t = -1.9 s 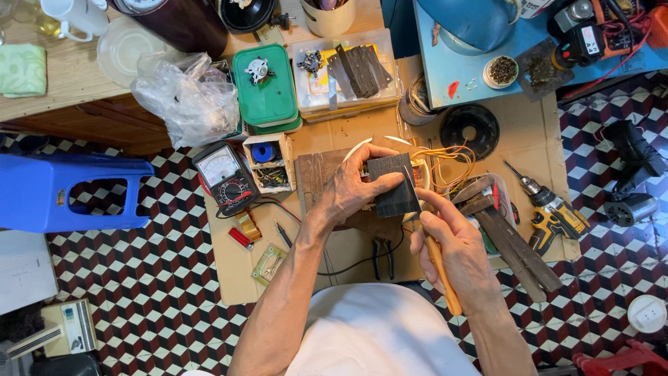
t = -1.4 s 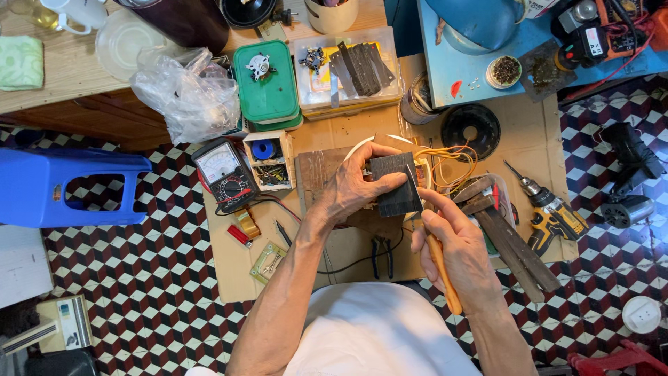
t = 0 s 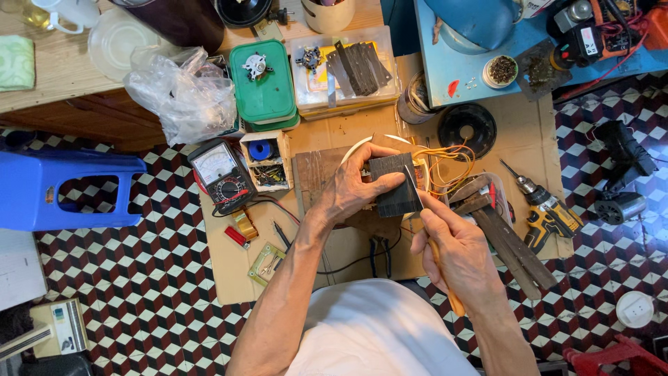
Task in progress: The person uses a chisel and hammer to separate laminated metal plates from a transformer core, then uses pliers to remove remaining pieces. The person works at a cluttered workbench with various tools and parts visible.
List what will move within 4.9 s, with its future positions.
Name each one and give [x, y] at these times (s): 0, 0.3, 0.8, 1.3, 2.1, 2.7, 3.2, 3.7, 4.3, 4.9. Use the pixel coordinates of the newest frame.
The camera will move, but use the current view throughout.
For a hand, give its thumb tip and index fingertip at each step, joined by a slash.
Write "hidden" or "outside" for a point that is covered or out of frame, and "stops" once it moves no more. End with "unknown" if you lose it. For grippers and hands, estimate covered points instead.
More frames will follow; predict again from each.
knife-like chisel with orange handle: [432, 242] [427, 240] [424, 232] [432, 243] [432, 245] [458, 242] [422, 250] [427, 237] [472, 231] [457, 223]
left hand: [400, 178]/[393, 156] [398, 176]/[394, 157] [400, 178]/[397, 154] [405, 175]/[400, 154] [399, 178]/[393, 159] [354, 150]/[358, 153] [393, 138]/[389, 133] [380, 135]/[380, 139] [357, 150]/[362, 142] [369, 164]/[364, 148]
right hand: [429, 213]/[418, 193] [420, 212]/[411, 193] [416, 208]/[412, 184] [433, 216]/[421, 200] [428, 214]/[414, 195] [444, 217]/[438, 230] [401, 237]/[395, 242] [407, 219]/[402, 229] [479, 210]/[471, 184] [455, 195]/[437, 180]

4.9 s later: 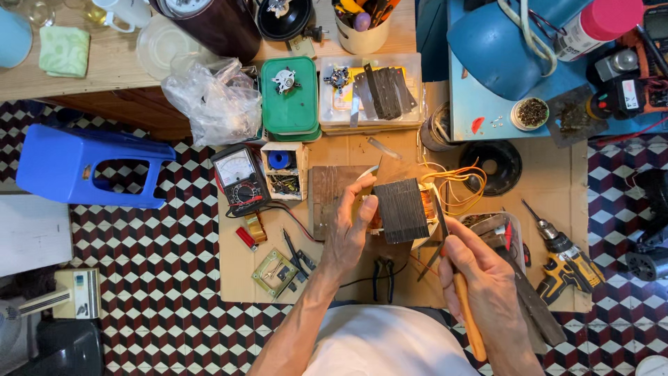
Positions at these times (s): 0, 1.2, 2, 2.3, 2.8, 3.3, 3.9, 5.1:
knife-like chisel with orange handle: [455, 269] [440, 282] [433, 277] [431, 274] [432, 274] [429, 274] [430, 269] [425, 269]
left hand: [372, 199]/[371, 180] [405, 214]/[405, 188] [402, 211]/[400, 188] [404, 211]/[403, 188] [404, 207]/[402, 186] [411, 217]/[403, 190] [413, 216]/[399, 188] [416, 213]/[392, 192]
right hand: [455, 242]/[441, 221] [431, 243]/[421, 214] [420, 237]/[414, 215] [418, 234]/[413, 216] [421, 242]/[420, 225] [431, 287]/[430, 260] [428, 282]/[432, 256] [422, 280]/[429, 256]

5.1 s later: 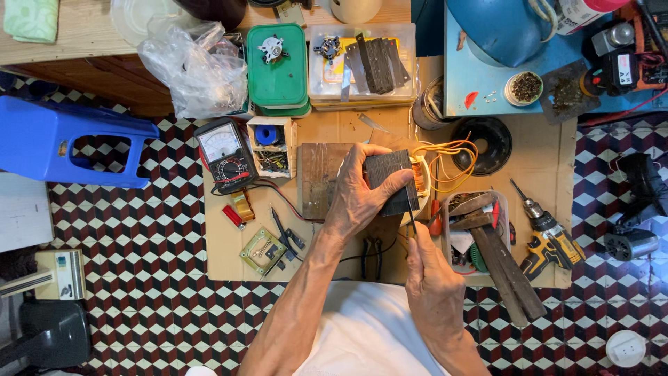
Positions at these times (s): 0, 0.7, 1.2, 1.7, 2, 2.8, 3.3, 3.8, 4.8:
transformer with laminated core and yellow wires: [394, 182] [395, 180] [395, 177] [396, 179] [397, 180] [393, 178] [394, 179] [413, 174] [397, 202]
knife-like chisel with orange handle: [416, 236] [416, 235] [415, 232] [414, 233] [412, 231] [412, 230] [412, 229] [415, 220] [416, 239]
hammer with dark wooden handle: [505, 263] [505, 263] [505, 263] [505, 263] [505, 263] [505, 263] [505, 263] [505, 263] [518, 298]
left hand: [410, 177]/[386, 156] [412, 175]/[390, 153] [409, 174]/[389, 151] [411, 175]/[389, 153] [413, 177]/[390, 154] [408, 174]/[385, 152] [408, 174]/[388, 154] [388, 188]/[383, 155] [425, 255]/[432, 255]
right hand: [413, 247]/[421, 223] [410, 245]/[417, 221] [406, 244]/[415, 220] [409, 247]/[416, 223] [406, 243]/[415, 218] [409, 238]/[411, 220] [406, 239]/[402, 239] [421, 259]/[423, 227] [493, 303]/[496, 277]

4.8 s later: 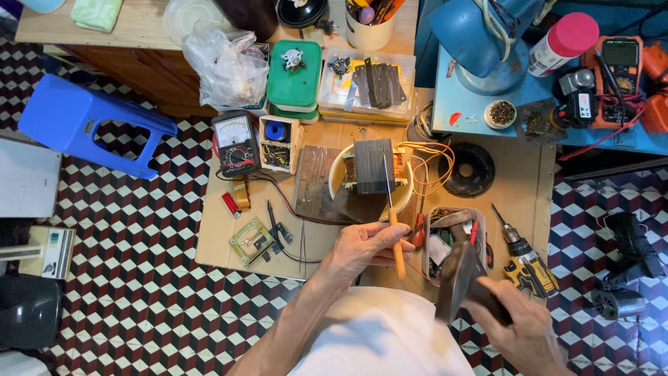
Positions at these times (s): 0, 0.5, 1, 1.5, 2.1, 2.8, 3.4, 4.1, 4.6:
hammer with dark wooden handle: [491, 303] [470, 311] [468, 302] [486, 290] [471, 296] [468, 293] [471, 306] [465, 304] [469, 315]
left hand: [398, 227]/[406, 236] [400, 229]/[406, 236] [393, 226]/[401, 218] [398, 230]/[404, 212] [394, 227]/[400, 210] [394, 226]/[401, 208] [393, 226]/[400, 210] [402, 224]/[411, 217] [401, 224]/[409, 223]
right hand: [466, 305]/[469, 281] [446, 332]/[443, 301] [445, 318]/[442, 292] [461, 296]/[462, 275] [447, 304]/[450, 287] [433, 306]/[438, 284] [439, 329]/[448, 309] [432, 318]/[437, 294] [436, 336]/[445, 314]

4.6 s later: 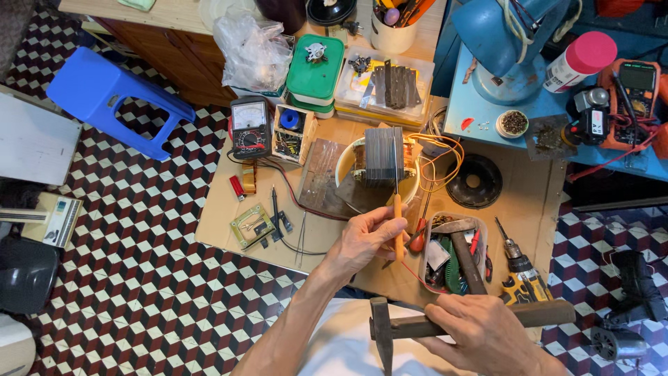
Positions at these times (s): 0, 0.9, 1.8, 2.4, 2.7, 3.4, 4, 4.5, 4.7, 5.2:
transformer with laminated core and yellow wires: [384, 155] [384, 155] [384, 155] [379, 181] stops
knife-like chisel with orange handle: [398, 203] [399, 206] [392, 200] [393, 199] [395, 203] [403, 187] [427, 222] [426, 219] stops
hammer with dark wooden handle: [459, 322] [472, 309] [475, 294] [489, 288] stops
left hand: [401, 221]/[409, 224] [401, 230]/[412, 235] [358, 128]/[364, 126] [378, 147]/[381, 157] [381, 148]/[385, 155] [382, 162]/[383, 153] [379, 165]/[380, 159] stops
right hand: [422, 340]/[434, 318] [437, 322]/[439, 296] [451, 278]/[469, 279] [392, 243]/[397, 233] [392, 249]/[399, 239] [399, 246]/[407, 228] [422, 271]/[429, 257] [423, 268]/[428, 252] [421, 266]/[427, 250] [418, 262]/[424, 250]

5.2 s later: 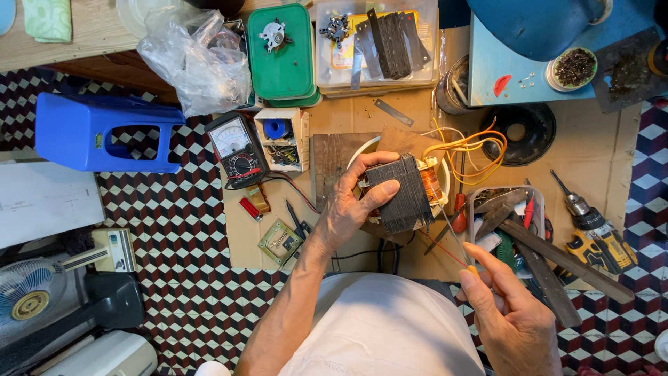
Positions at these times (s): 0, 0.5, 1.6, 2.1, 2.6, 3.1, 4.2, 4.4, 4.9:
knife-like chisel with orange handle: [468, 263] [453, 250] [443, 248] [438, 246] [435, 246] [426, 245] [427, 247] stops
left hand: [395, 186]/[394, 160] [392, 186]/[394, 160] [392, 187]/[393, 159] [391, 186]/[393, 161] [394, 187]/[394, 160] [395, 186]/[393, 161] [408, 185]/[393, 166] [407, 184]/[392, 165] [411, 189]/[395, 166]
right hand: [465, 278]/[470, 250] [455, 265]/[452, 230] [447, 261]/[443, 228] [443, 263]/[439, 230] [444, 262]/[439, 232] [438, 261]/[438, 229] [442, 270]/[445, 232] stops

